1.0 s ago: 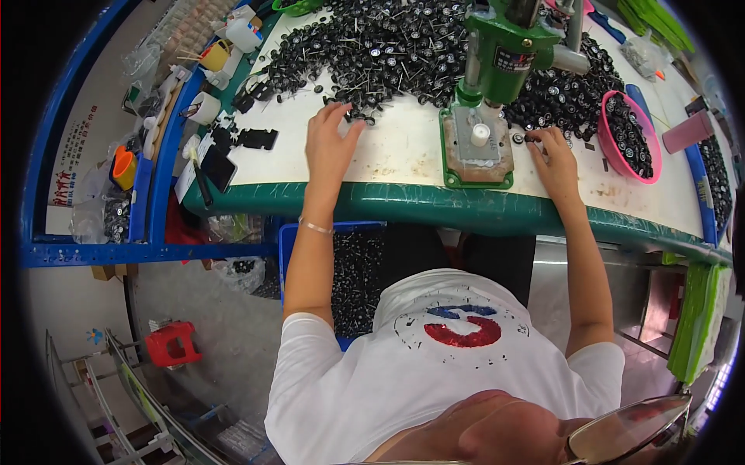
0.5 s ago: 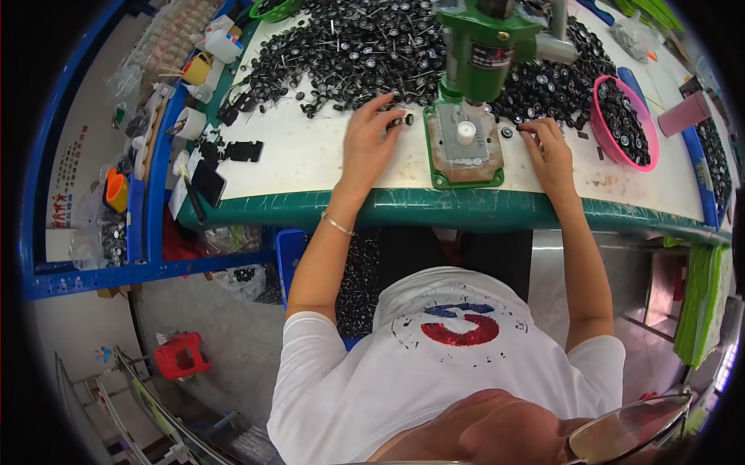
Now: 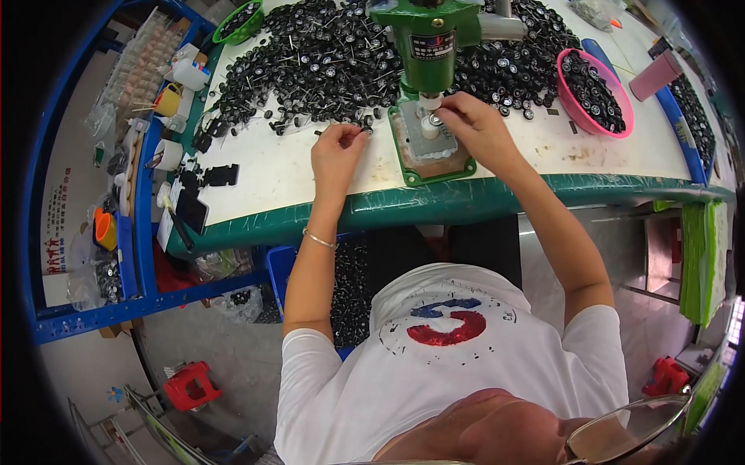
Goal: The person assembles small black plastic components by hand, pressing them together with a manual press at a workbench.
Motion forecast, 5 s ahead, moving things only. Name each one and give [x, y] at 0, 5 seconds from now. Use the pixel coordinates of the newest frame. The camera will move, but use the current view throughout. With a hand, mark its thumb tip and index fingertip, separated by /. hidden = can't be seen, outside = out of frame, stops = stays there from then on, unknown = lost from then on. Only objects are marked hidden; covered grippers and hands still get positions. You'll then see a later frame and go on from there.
metal press lever: [504, 7] [532, 16]
axle with black wheel: [362, 129] [424, 116]
left hand: [364, 137]/[357, 134] [433, 121]/[431, 114]

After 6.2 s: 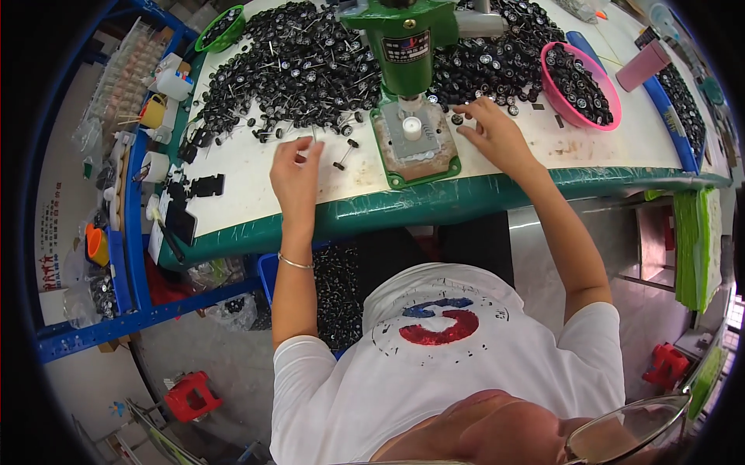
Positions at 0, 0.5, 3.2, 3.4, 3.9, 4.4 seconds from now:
metal press lever: [482, 6] [482, 6] outside [488, 0] stops
axle with black wheel: [314, 137] [304, 135] [366, 117] [324, 153] [335, 163] [335, 163]
small black wheel: [458, 119] [414, 120] hidden [321, 170] [329, 176] [329, 176]
axle with black wheel: hidden hidden hidden hidden [311, 126] [344, 116]
small black wheel: hidden hidden hidden hidden [493, 106] [414, 118]
left hand: [323, 147]/[315, 144] [310, 139]/[307, 139] [365, 115]/[364, 111] [328, 148]/[323, 149] [315, 127]/[308, 131] [344, 125]/[340, 116]
right hand: [464, 123]/[461, 110] [425, 125]/[421, 114] unknown

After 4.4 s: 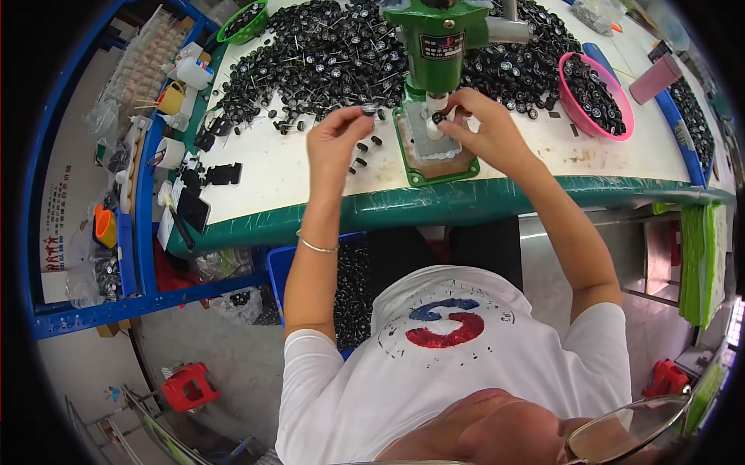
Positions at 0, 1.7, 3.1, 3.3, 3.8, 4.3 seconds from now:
metal press lever: [510, 8] [531, 18] [509, 11] stops
axle with black wheel: [368, 112] [449, 103] [380, 130] [375, 135] [357, 152] [357, 152]
small black wheel: [439, 117] [449, 115] hidden hidden [351, 165] [351, 165]
axle with black wheel: hidden hidden hidden [372, 115] [353, 109] [423, 115]
small black wheel: hidden hidden hidden [542, 112] [477, 112] [435, 122]
left hand: [367, 120]/[364, 111] [437, 121]/[437, 112] [370, 124]/[362, 125] [364, 115]/[359, 115] [351, 115]/[351, 102] [422, 124]/[424, 115]

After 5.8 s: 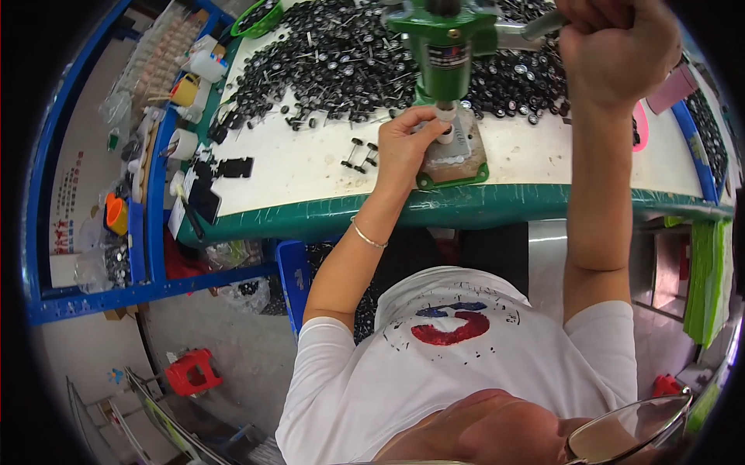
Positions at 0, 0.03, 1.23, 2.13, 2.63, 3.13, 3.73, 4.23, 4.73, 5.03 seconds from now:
metal press lever: [544, 24] [540, 22] [509, 10] [509, 10] [515, 9] [519, 16] [523, 29] [523, 26] outside [518, 5]
axle with black wheel: [443, 120] [442, 120] hidden [331, 161] stops
small black wheel: [446, 130] [445, 130] hidden [325, 172] stops
axle with black wheel: hidden hidden [378, 114] [436, 117] [440, 118] [438, 121] [434, 125] [441, 126] [375, 120] [328, 155]
small black wheel: hidden hidden [524, 118] [441, 129] [442, 129] [440, 133] [435, 134] [442, 134] [361, 157] [328, 169]
left hand: [442, 125]/[442, 117] [445, 123]/[446, 116] [378, 118]/[376, 117] [436, 126]/[436, 116] [444, 117]/[443, 108] [441, 124]/[441, 117] [436, 129]/[434, 121] [444, 122]/[443, 115] [376, 123]/[374, 118] [328, 151]/[326, 151]

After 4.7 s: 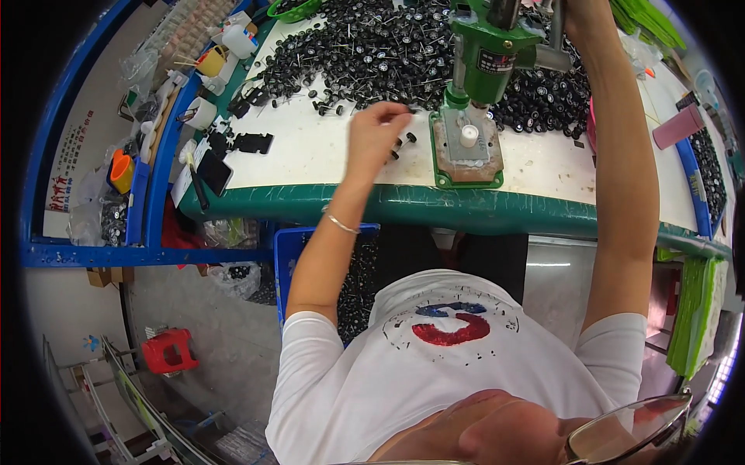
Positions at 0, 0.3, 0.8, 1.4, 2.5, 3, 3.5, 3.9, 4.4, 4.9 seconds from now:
metal press lever: [558, 23] [556, 33] [556, 33] [556, 33] [547, 37] [553, 41] [562, 45] [571, 51] [549, 15] [553, 35]
axle with black wheel: [410, 114] [355, 141] hidden hidden [347, 136] stops
small black wheel: [389, 147] [351, 155] hidden hidden [340, 145] stops
axle with black wheel: hidden hidden [390, 105] [391, 107] [466, 122] [469, 124] [467, 126] [468, 127] [454, 115] [337, 120]
small black wheel: hidden hidden [525, 124] [470, 126] [466, 134] [469, 134] [468, 135] [468, 136] [420, 139] [378, 145]
left hand: [408, 118]/[405, 113] [353, 138]/[350, 139] [393, 110]/[385, 102] [381, 108]/[382, 98] [472, 126]/[474, 116] [471, 128]/[474, 120] [469, 130]/[472, 122] [470, 130]/[470, 121] [449, 118]/[449, 113] [338, 118]/[332, 123]
right hand: outside [563, 68]/[556, 68] [525, 130]/[527, 120] [474, 132]/[467, 115] outside unknown

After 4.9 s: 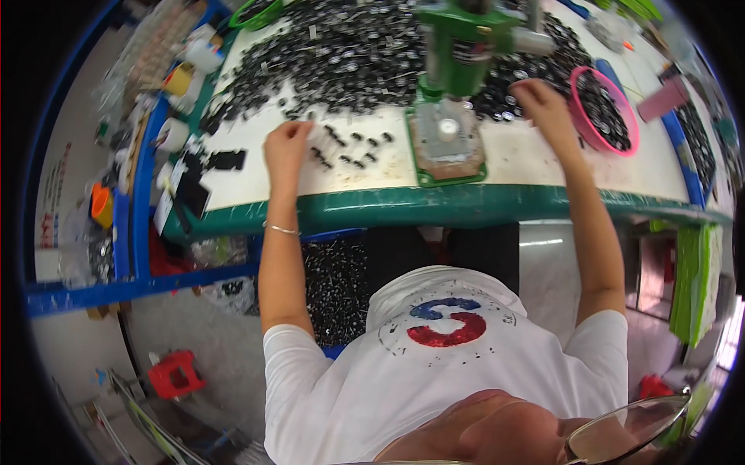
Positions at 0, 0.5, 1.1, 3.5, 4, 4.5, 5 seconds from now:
axle with black wheel: [311, 126] [327, 146] hidden hidden hidden hidden hidden
small black wheel: [355, 147] [320, 157] hidden hidden hidden hidden hidden
axle with black wheel: hidden [304, 105] [410, 110] [447, 117] [344, 140] hidden hidden
small black wheel: hidden [498, 113] [469, 110] [448, 128] [334, 151] hidden hidden
bunch of two-wheeled axles: hidden hidden [333, 152] [333, 152] [358, 149] [356, 172] hidden
left hand: [312, 123]/[306, 128] [304, 104]/[303, 103] [410, 117]/[409, 112] [452, 117]/[450, 110] [360, 144]/[347, 133] [353, 177]/[352, 171] [285, 195]/[279, 191]
right hand: [518, 88]/[515, 84] [501, 120]/[502, 113] [481, 114]/[473, 103] unknown

